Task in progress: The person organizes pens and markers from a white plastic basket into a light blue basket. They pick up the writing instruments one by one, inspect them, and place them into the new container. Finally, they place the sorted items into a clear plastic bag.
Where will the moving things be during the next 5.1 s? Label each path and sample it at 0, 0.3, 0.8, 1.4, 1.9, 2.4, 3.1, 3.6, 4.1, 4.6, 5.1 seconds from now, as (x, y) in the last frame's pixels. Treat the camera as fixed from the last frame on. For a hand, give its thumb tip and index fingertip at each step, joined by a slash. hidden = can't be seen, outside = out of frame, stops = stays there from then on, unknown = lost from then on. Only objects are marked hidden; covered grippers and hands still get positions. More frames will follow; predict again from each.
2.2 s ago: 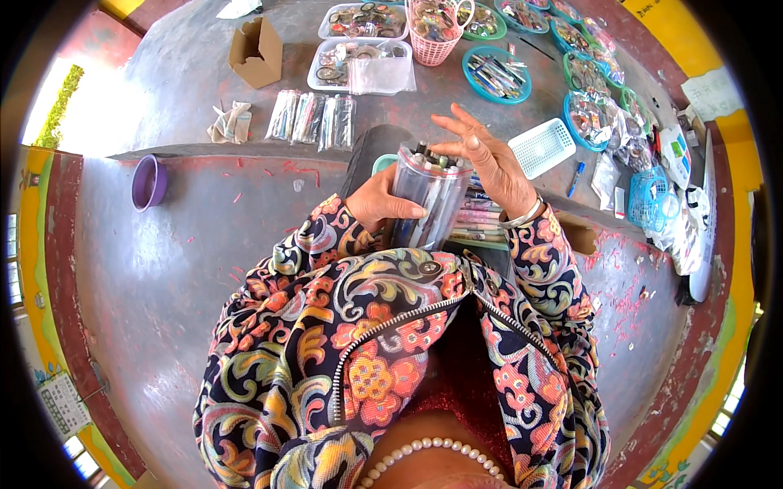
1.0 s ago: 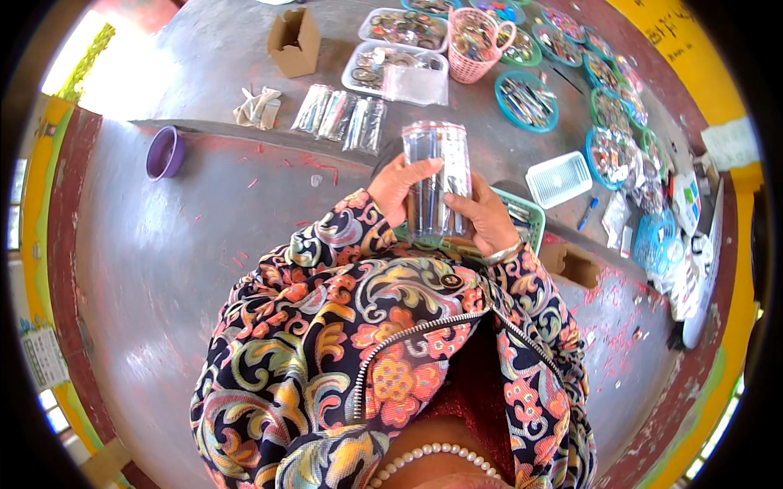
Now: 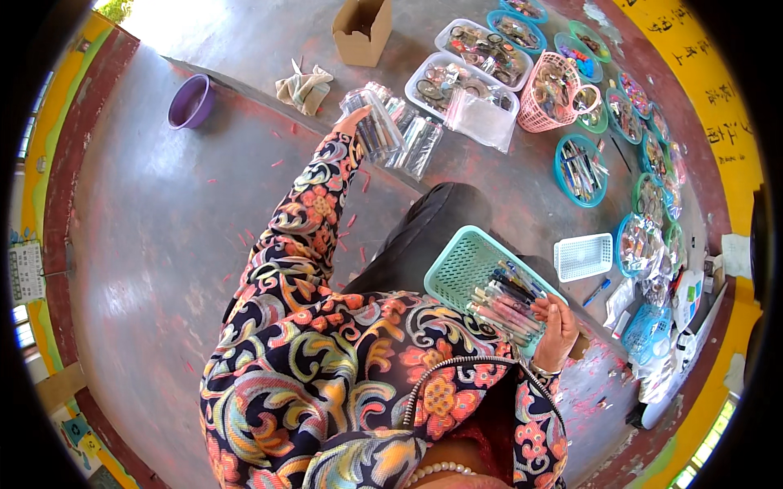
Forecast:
clear bag filled with pens: (374, 125) (375, 125) (388, 131) (394, 135) (403, 128) stops
mint green basket of pens: (492, 287) (493, 298) (495, 297) (497, 291) (501, 288) (513, 289) (508, 274) (503, 283) (497, 289) stops
left hand: (367, 107)/(374, 113) (378, 111)/(374, 117) (394, 124)/(375, 112) (398, 130)/(379, 109) (371, 154)/(385, 160) (371, 151)/(382, 163) (444, 154)/(445, 162) (459, 128)/(457, 139) (449, 130)/(448, 135) (453, 122)/(454, 124) (446, 116)/(444, 117)
right hand: (555, 305)/(550, 294) (554, 315)/(548, 305) (552, 314)/(546, 305) (550, 310)/(544, 301) (549, 306)/(544, 297) (560, 308)/(557, 298) (556, 308)/(564, 296) (551, 321)/(561, 309) (547, 329)/(560, 318) stops

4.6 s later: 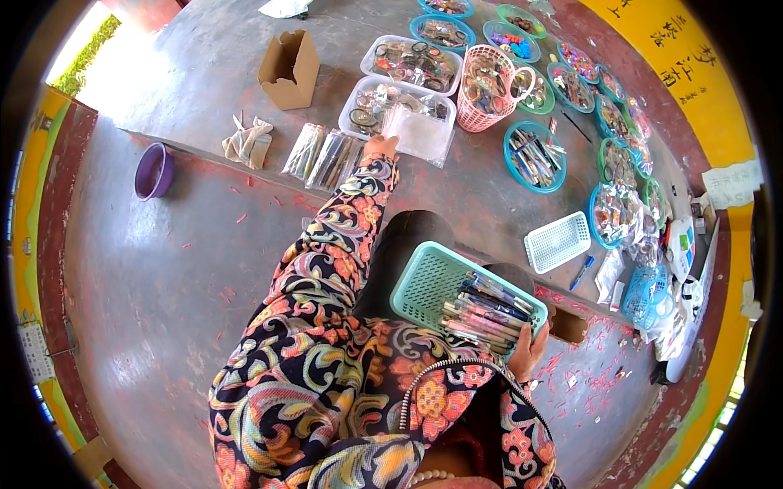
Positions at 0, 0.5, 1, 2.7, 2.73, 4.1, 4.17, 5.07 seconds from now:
mint green basket of pens: (467, 300) (467, 297) (468, 294) (509, 280) stops
clear zip bag with red seal: (414, 130) (413, 127) (419, 127) (476, 269) (474, 268) (505, 248) (505, 249) (476, 283)
left hand: (389, 140)/(391, 142) (380, 136)/(379, 138) (390, 115)/(389, 115) (463, 288)/(472, 283) (463, 291)/(473, 285) (471, 270)/(482, 273) (472, 271)/(482, 274) (465, 278)/(474, 268)
right hand: (527, 325)/(539, 310) (528, 323)/(539, 308) (528, 318)/(538, 304) (508, 299)/(513, 278) (503, 305)/(506, 286) (490, 286)/(492, 282) (491, 285)/(493, 282) (499, 291)/(498, 277)

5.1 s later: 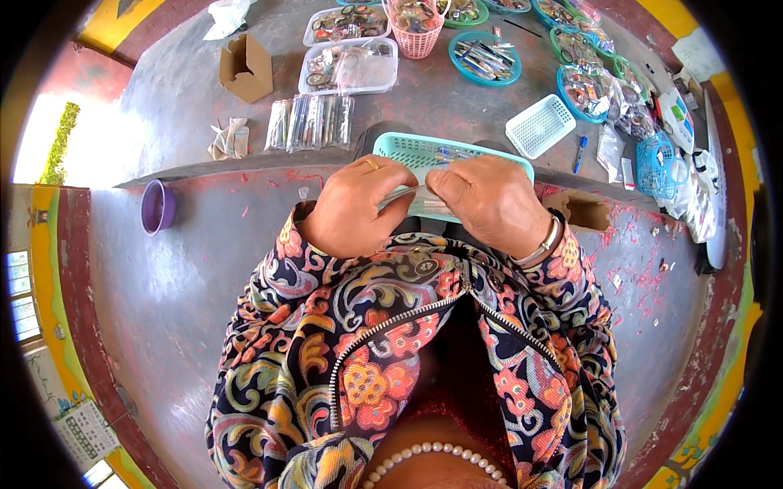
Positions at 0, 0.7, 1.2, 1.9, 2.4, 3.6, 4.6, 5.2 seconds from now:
clear zip bag with red seal: (418, 196) (406, 190) (413, 174) (406, 163) (410, 169) (421, 169) (398, 166) (361, 151)
pink and white pen: hidden hidden hidden hidden (520, 165) (484, 158) (417, 165) hidden
left hand: (407, 194)/(411, 180) (375, 158)/(375, 150) (377, 166)/(383, 158) (373, 160)/(379, 149) (384, 163)/(385, 156) (399, 163)/(403, 154) (376, 153)/(388, 153) (372, 189)/(393, 159)
right hand: (451, 197)/(441, 181) (424, 244)/(420, 232) (466, 187)/(457, 163) (495, 197)/(493, 187) (522, 170)/(518, 161) (477, 162)/(474, 144) (424, 169)/(421, 151) (364, 151)/(379, 148)

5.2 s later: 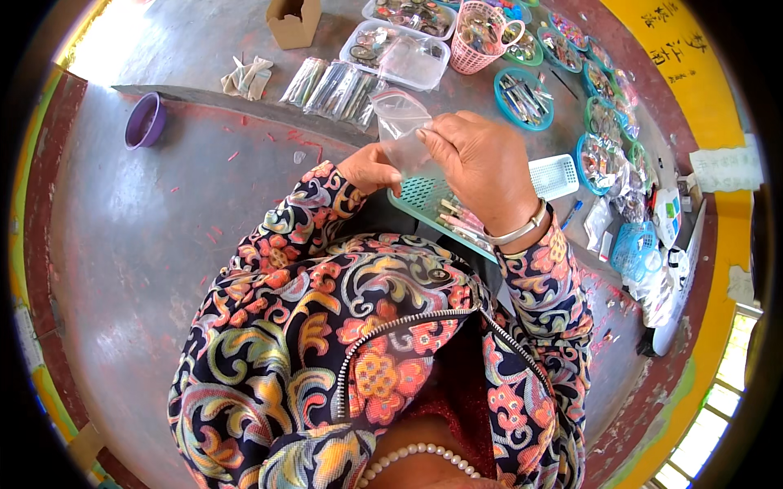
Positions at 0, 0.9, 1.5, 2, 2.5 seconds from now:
clear zip bag with red seal: (406, 134) (414, 151) (444, 161) (436, 171) (432, 161)
left hand: (396, 174)/(419, 155) (414, 177)/(430, 159) (433, 175)/(440, 170) (424, 181)/(431, 164) (425, 170)/(428, 162)
right hand: (426, 136)/(436, 140) (438, 139)/(441, 127) (456, 191)/(460, 164) (446, 198)/(441, 182) (516, 201)/(516, 193)

